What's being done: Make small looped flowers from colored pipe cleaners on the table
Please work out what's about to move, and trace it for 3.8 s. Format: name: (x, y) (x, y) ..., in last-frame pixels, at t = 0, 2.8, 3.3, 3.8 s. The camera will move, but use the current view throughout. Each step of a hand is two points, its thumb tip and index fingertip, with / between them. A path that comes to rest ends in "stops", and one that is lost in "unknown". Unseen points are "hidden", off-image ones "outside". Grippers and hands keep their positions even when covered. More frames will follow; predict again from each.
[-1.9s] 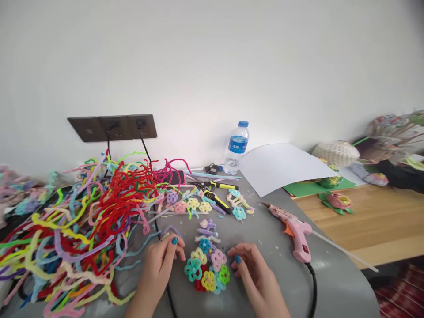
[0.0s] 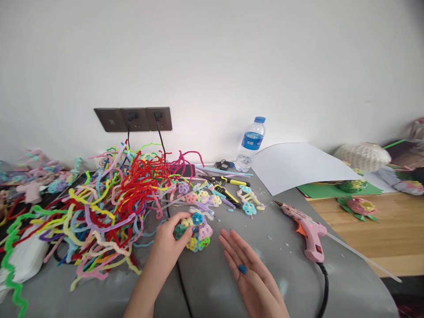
multicolored pipe cleaner flower bouquet: (196, 229) (152, 155) (111, 148) (186, 186)
left hand: (189, 226)/(191, 218) (148, 157)/(148, 150) (104, 146)/(100, 137) (177, 181)/(173, 172)

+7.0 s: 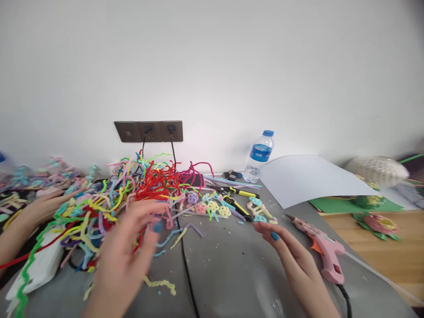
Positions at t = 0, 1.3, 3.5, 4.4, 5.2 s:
left hand: (150, 225)/(159, 207) (197, 217)/(199, 207) (259, 267)/(238, 222) (154, 199)/(146, 180) (157, 208)/(150, 186)
right hand: (273, 234)/(259, 227) (334, 256)/(325, 249) (251, 230)/(225, 207) (220, 217)/(218, 196) unknown

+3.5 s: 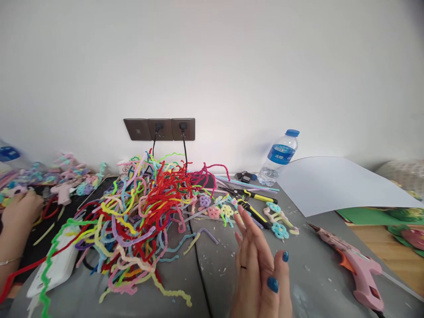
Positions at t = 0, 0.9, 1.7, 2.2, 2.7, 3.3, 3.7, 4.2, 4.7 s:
light pink pipe cleaner: hidden hidden (140, 173) (141, 175) (134, 166) (170, 194) (174, 202) hidden hidden
left hand: (289, 290)/(259, 233) (167, 203)/(157, 182) (170, 212)/(162, 188) (136, 184)/(141, 179) (130, 173)/(136, 173) (168, 196)/(173, 188) (168, 198)/(170, 203) (166, 196)/(166, 199) (160, 194)/(163, 185)
right hand: (278, 246)/(245, 216) (241, 229)/(237, 203) unknown

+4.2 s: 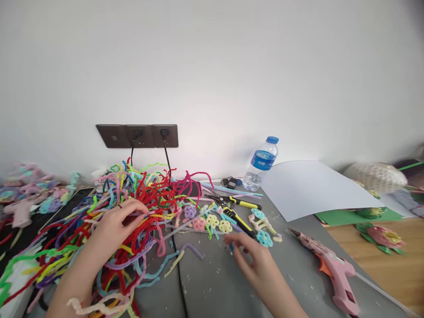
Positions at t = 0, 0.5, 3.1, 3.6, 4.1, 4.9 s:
turquoise and cream pipe cleaner flower piece: (262, 228) (262, 228) (2, 190) hidden hidden hidden
left hand: (144, 213)/(145, 216) (133, 216)/(139, 202) outside unknown
right hand: (235, 245)/(223, 241) (231, 220)/(226, 221) (221, 278)/(209, 267) (223, 273)/(209, 258) (237, 245)/(233, 245) (231, 224)/(226, 224)

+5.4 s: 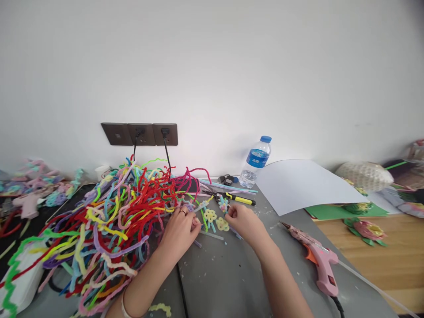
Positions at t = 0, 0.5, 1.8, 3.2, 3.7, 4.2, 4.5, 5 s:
yellow pipe cleaner flower cluster: (216, 217) (233, 211) (220, 217) hidden (53, 196) hidden hidden hidden
left hand: (195, 221)/(196, 223) (201, 221)/(203, 220) (229, 212)/(220, 208) unknown
right hand: (230, 217)/(230, 220) (246, 208)/(251, 213) (228, 208)/(228, 215) (244, 226)/(241, 218) (240, 232)/(238, 231) (240, 235)/(236, 236) (230, 217)/(225, 221) (190, 207)/(191, 207)

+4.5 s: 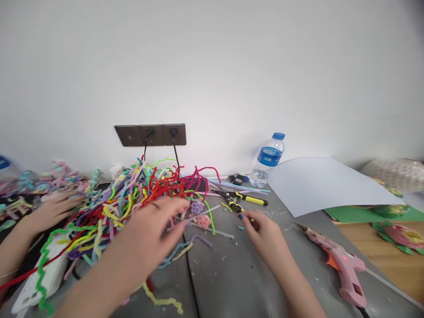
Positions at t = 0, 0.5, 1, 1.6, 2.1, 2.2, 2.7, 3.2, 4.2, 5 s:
pink and purple pipe cleaner flower cluster: (199, 214) (197, 209) (201, 214) (238, 203) (241, 204) (241, 205) (271, 214) (282, 209) (40, 178) hidden
translucent glue stick: (205, 212) hidden hidden hidden hidden hidden (225, 203) (221, 212) (216, 208) (216, 208)
left hand: (179, 219)/(186, 207) (184, 214)/(186, 206) (189, 210)/(194, 199) (194, 199)/(197, 198) (229, 223)/(229, 222) (231, 224)/(230, 222) (229, 205)/(235, 203) (214, 198)/(217, 194) (25, 164)/(7, 173) unknown
right hand: (241, 217)/(236, 220) (199, 206)/(200, 205) (197, 201)/(202, 199) (233, 189)/(232, 185) (249, 190)/(243, 188) (250, 191)/(243, 188) (288, 196)/(271, 187) (279, 192)/(268, 189) (262, 202)/(250, 186) (259, 205)/(252, 188)

